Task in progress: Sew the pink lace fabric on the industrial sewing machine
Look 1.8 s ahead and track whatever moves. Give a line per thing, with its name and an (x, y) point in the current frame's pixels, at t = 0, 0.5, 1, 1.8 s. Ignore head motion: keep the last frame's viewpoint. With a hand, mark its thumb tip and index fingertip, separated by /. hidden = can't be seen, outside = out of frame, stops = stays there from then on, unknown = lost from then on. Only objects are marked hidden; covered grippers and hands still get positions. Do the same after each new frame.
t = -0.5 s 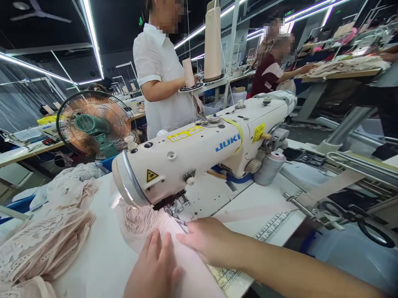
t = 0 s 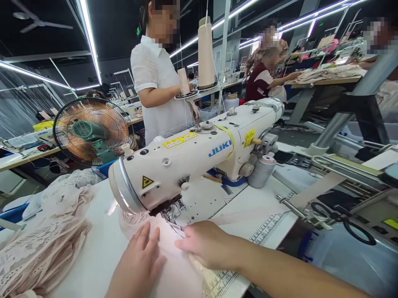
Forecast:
pink lace fabric piece: (169, 257) (163, 250) (162, 249) (155, 230)
left hand: (159, 252)/(157, 230) outside/(193, 282) (182, 297)/(187, 286) (171, 267)/(179, 254)
right hand: (193, 253)/(187, 251) (202, 272)/(199, 269) (207, 269)/(199, 270) (193, 247)/(192, 248)

